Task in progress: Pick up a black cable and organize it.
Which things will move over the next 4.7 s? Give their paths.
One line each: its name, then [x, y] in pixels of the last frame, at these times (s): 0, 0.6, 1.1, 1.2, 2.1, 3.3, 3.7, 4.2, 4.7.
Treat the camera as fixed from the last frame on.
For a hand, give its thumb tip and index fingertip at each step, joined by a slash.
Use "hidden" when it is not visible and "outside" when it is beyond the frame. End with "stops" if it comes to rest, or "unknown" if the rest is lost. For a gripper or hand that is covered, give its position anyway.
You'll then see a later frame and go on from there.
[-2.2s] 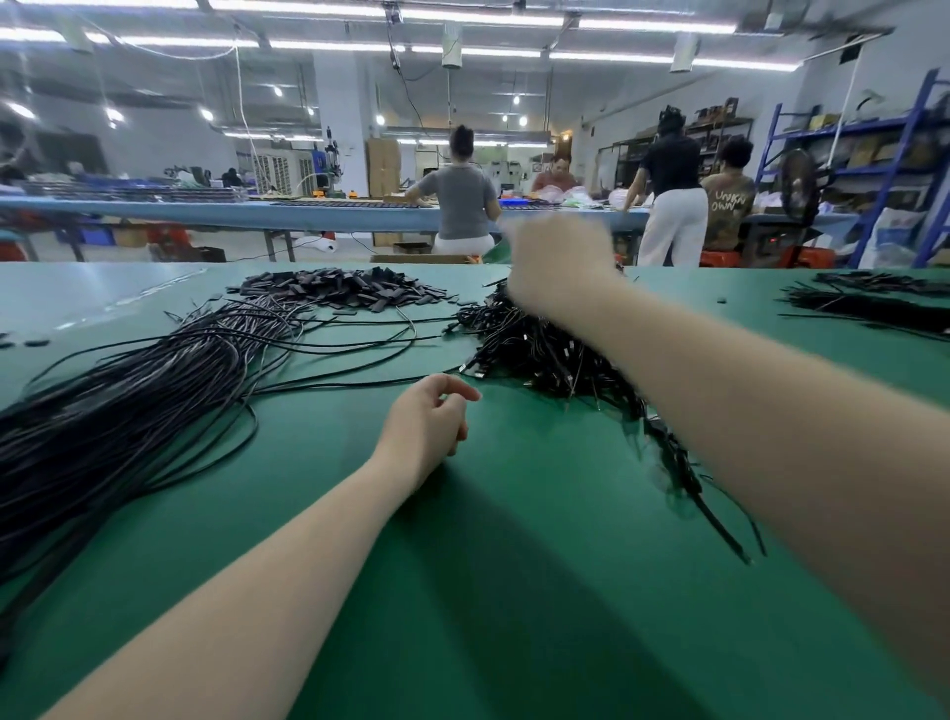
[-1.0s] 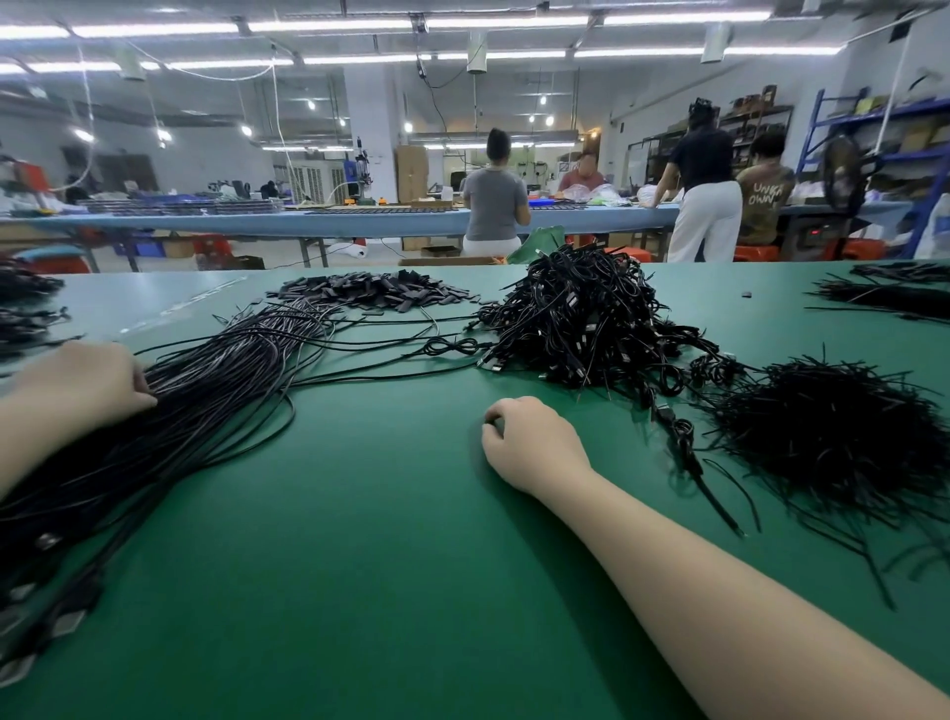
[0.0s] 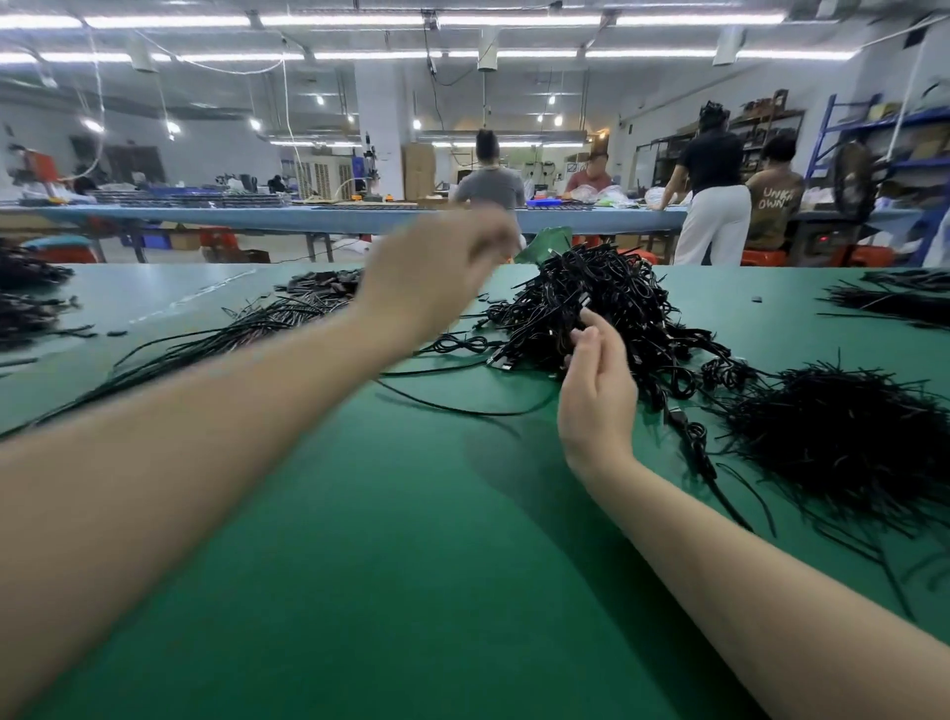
black USB cable: [460, 411] [538, 419] [540, 414] [534, 408] [473, 373] [449, 387] [466, 397] [426, 323] [473, 342]
left hand: [503, 223]/[514, 230] [455, 375]/[476, 384] [505, 364]/[490, 393] [490, 350]/[485, 365] [461, 303]/[486, 345] [471, 296]/[496, 327] [499, 312]/[482, 363] [399, 232]/[444, 237] [497, 302]/[517, 349]
right hand: [589, 327]/[581, 305] [650, 327]/[637, 373] [617, 318]/[606, 370] [596, 326]/[600, 383] [486, 383]/[489, 399] [466, 405]/[460, 437] [490, 369]/[519, 420] [452, 383]/[445, 423] [519, 305]/[506, 347]

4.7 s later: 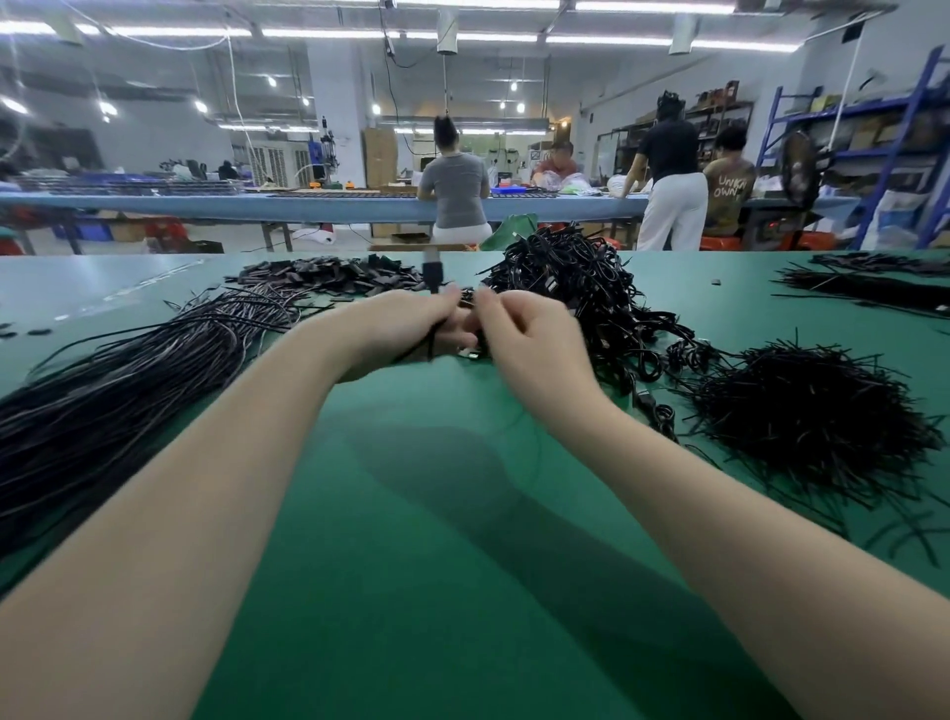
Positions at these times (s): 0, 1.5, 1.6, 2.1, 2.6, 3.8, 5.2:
black USB cable: [433, 330] [450, 353] [452, 361] [459, 375] [456, 372] [493, 389] [465, 352]
left hand: [458, 286]/[480, 335] [479, 298]/[500, 307] [480, 310]/[494, 321] [474, 332]/[491, 346] [470, 312]/[493, 329] [473, 387]/[471, 387] [462, 358]/[469, 383]
right hand: [480, 289]/[468, 333] [485, 320]/[465, 340] [474, 338]/[461, 352] [473, 367]/[465, 370] [456, 348]/[444, 371] [511, 374]/[512, 380] [690, 406]/[688, 403]

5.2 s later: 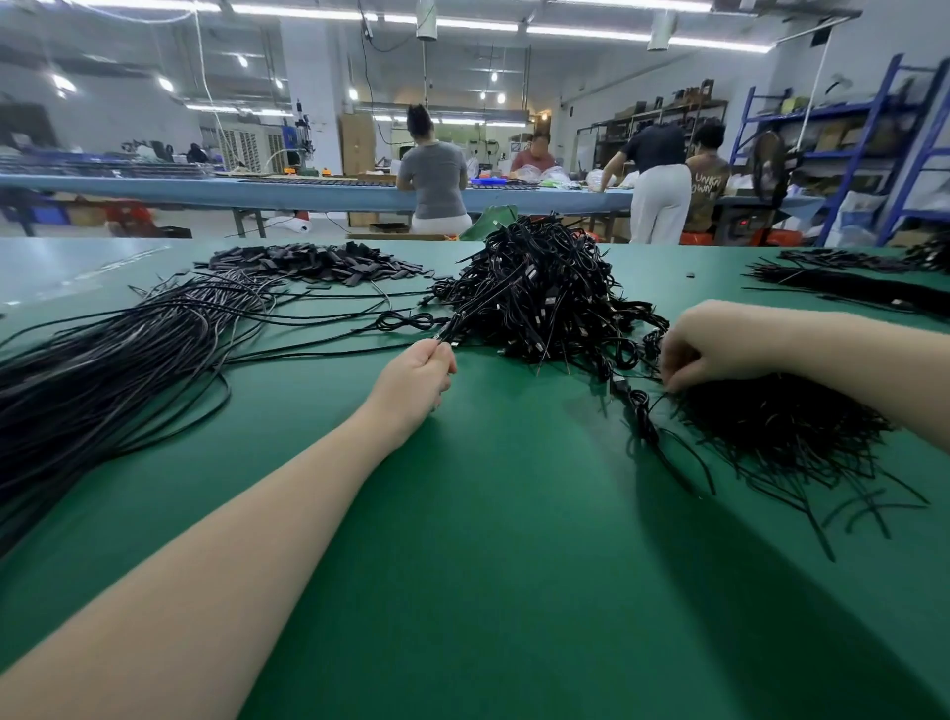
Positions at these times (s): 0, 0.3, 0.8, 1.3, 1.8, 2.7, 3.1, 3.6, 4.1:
black USB cable: [445, 338] [447, 338] [468, 357] [488, 370] [514, 376] [460, 340] [464, 343] [466, 345] [468, 370]
black twist tie: hidden hidden [475, 382] [497, 391] [497, 375] [473, 356] [476, 352] [481, 355] [481, 357]
left hand: [442, 345]/[449, 370] [445, 347]/[450, 374] [469, 360]/[461, 385] [481, 375]/[470, 377] [488, 379]/[478, 375] [460, 342]/[460, 344] [469, 344]/[479, 348] [473, 349]/[481, 355] [477, 354]/[472, 374]
right hand: [665, 392]/[663, 389] [645, 333]/[623, 339] [489, 342]/[473, 349] [495, 346]/[479, 355] [498, 366]/[493, 361] [479, 355]/[510, 354] [470, 350]/[469, 362] [474, 359]/[478, 366] [490, 357]/[494, 368]

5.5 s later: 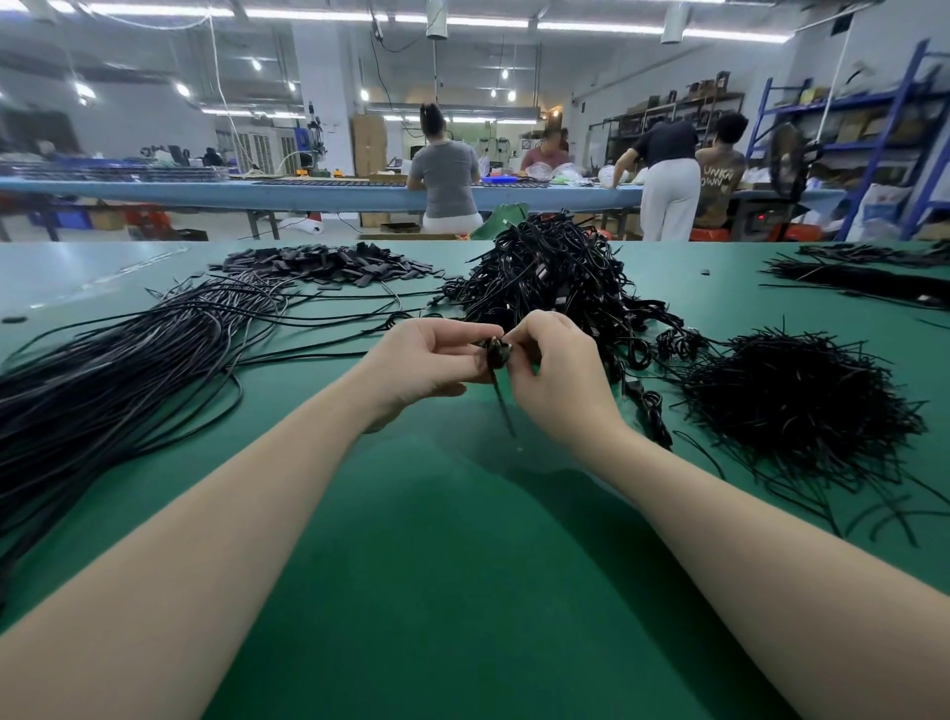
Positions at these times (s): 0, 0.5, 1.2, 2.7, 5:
black USB cable: [496, 353] [472, 359] [476, 321] [456, 318] [524, 221]
black twist tie: [505, 344] [484, 344] [486, 337] hidden hidden
left hand: [491, 362]/[506, 336] [482, 329]/[463, 311] [480, 335]/[486, 338] [429, 345]/[426, 340] [469, 182]/[458, 187]
right hand: [516, 345]/[511, 349] [501, 348]/[503, 357] [496, 341]/[483, 341] [472, 306]/[466, 306] [461, 346]/[504, 280]

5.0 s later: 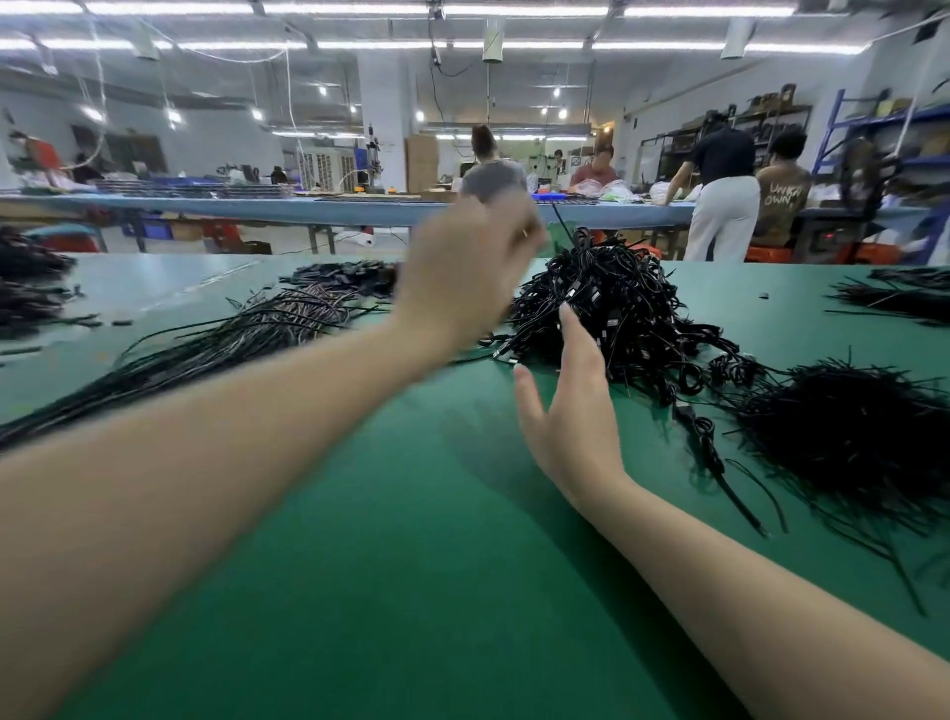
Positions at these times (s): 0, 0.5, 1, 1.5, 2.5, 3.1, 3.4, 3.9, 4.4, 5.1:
black USB cable: hidden [419, 436] [536, 391] [453, 357] [463, 398] [479, 377] [499, 338] [509, 358] [513, 373] [525, 363]
left hand: [538, 217]/[526, 220] [541, 366]/[540, 357] [513, 351]/[508, 407] [404, 271]/[403, 285] [517, 377]/[512, 431] [510, 303]/[506, 338] [504, 291]/[541, 315] [497, 282]/[502, 302] [503, 334]/[516, 353] [527, 327]/[554, 349]
right hand: [519, 366]/[562, 304] [541, 390]/[536, 354] [556, 359]/[567, 375] [507, 406]/[498, 418] [513, 373]/[538, 402] [530, 364]/[547, 392] [532, 341]/[510, 346] [537, 353]/[519, 360] [528, 359]/[519, 377] [511, 373]/[519, 391]

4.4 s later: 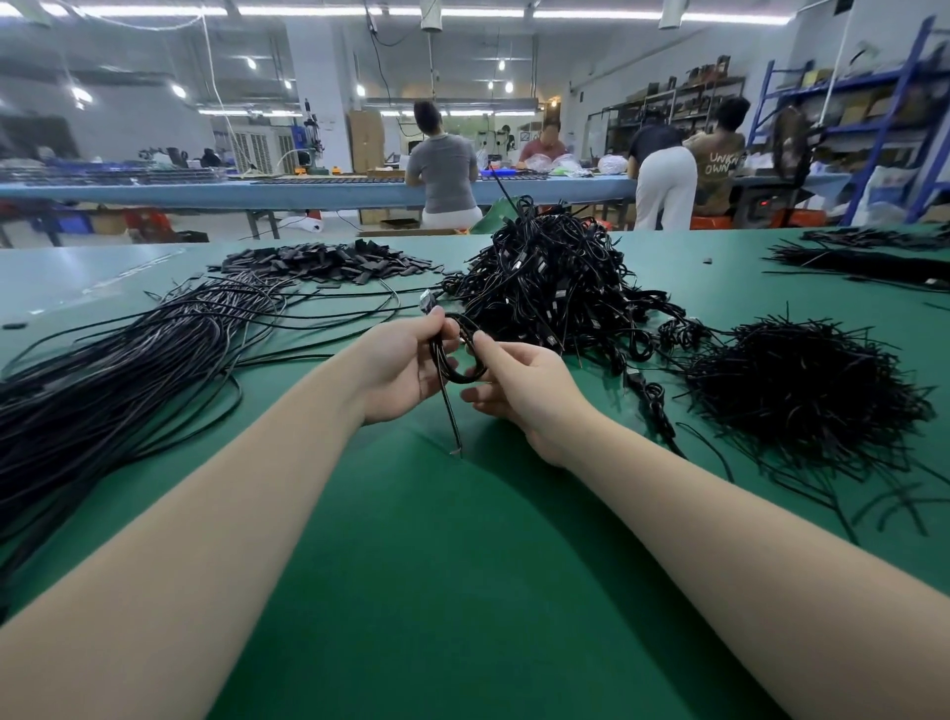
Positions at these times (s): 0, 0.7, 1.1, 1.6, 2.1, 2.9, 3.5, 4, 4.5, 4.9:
black USB cable: [456, 352] [468, 340] [482, 343] [494, 370] [470, 336] [461, 336] [481, 354] [522, 340] [478, 335] [474, 335]
left hand: [443, 311]/[456, 330] [467, 301]/[495, 322] [452, 320]/[441, 315] [491, 367]/[473, 372] [467, 349]/[446, 378] [464, 349]/[449, 374] [472, 359]/[461, 349] [508, 351]/[496, 358] [475, 334]/[477, 356] [475, 337]/[479, 346]
right hand: [470, 336]/[462, 355] [453, 351]/[464, 370] [506, 368]/[511, 385] [495, 359]/[502, 353] [644, 376]/[643, 370] [479, 336]/[476, 332] [475, 337]/[477, 342] [514, 337]/[511, 335] [487, 344]/[491, 347] [481, 350]/[482, 354]

